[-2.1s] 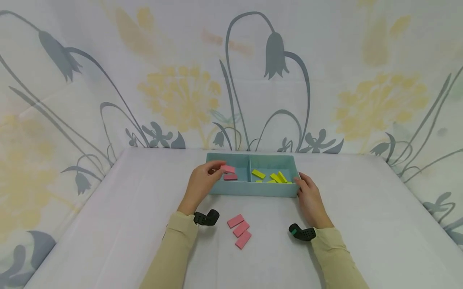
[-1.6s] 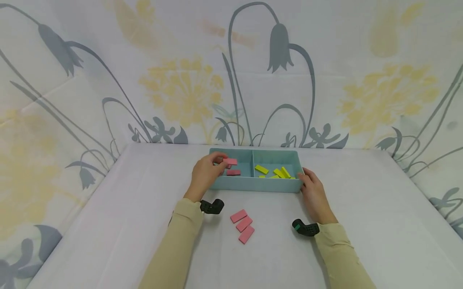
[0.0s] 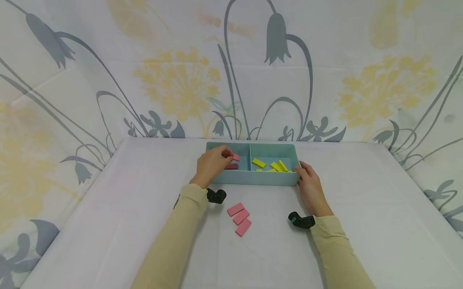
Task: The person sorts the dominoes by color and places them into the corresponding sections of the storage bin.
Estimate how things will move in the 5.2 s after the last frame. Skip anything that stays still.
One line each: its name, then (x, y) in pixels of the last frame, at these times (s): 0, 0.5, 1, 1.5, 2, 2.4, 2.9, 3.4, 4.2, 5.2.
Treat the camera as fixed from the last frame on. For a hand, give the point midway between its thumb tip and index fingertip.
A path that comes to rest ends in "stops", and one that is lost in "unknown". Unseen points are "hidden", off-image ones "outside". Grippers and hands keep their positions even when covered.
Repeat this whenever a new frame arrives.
left hand: (234, 157) (235, 157) (236, 156) (234, 151) (234, 154) (236, 165) (240, 187) (241, 198) (241, 206) (242, 207)

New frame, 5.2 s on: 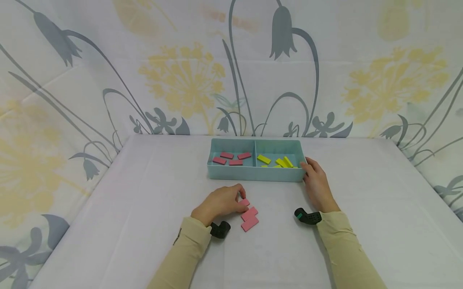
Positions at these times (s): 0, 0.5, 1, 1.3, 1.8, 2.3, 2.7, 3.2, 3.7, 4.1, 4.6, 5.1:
pink domino: (243, 203) (244, 204) (247, 202) (245, 197) (239, 191) (219, 172) (202, 159) (204, 155) hidden hidden hidden hidden
left hand: (247, 203) (247, 204) (250, 202) (250, 198) (242, 191) (219, 170) (205, 160) (209, 157) (219, 155) (218, 155) (216, 156) (206, 159)

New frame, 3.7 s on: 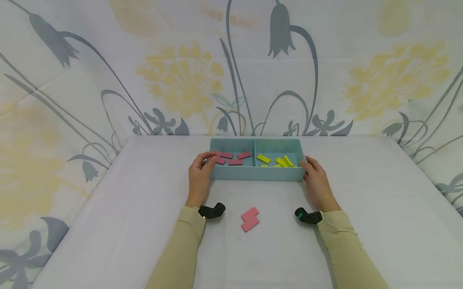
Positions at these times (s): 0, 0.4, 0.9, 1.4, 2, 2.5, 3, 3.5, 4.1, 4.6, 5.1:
left hand: (218, 155) (217, 155) (216, 156) (205, 159) (233, 168) (255, 192) (263, 212) (261, 214) (253, 215) (251, 216) (249, 215)

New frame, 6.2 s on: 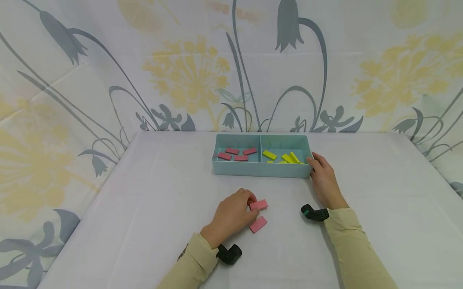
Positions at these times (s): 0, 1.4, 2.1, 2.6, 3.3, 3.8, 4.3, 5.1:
pink domino: (258, 206) (244, 161) (243, 148) (246, 154) (248, 154) (248, 161) hidden hidden
left hand: (257, 206) (245, 163) (243, 151) (247, 157) (248, 159) (247, 158) (248, 158) (250, 152)

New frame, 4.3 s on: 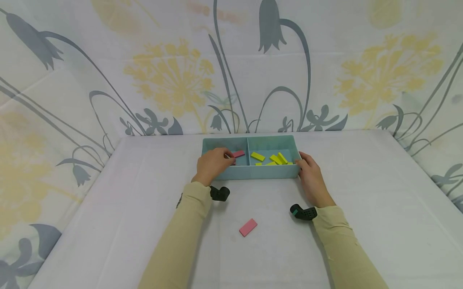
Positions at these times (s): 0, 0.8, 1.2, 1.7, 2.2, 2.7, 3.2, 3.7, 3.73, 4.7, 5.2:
left hand: (237, 160) (237, 154) (242, 163) (244, 177) (251, 192) (256, 204) (258, 218) (256, 222) (256, 222) (253, 222) (248, 222)

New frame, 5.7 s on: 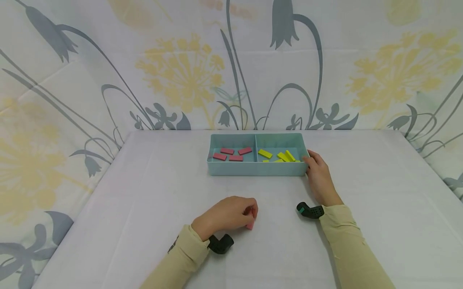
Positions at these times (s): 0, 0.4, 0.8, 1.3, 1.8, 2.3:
pink domino: (250, 221) (251, 212) (246, 205) (238, 186) (235, 169) (236, 156)
left hand: (252, 218) (254, 207) (250, 200) (242, 183) (239, 164) (238, 152)

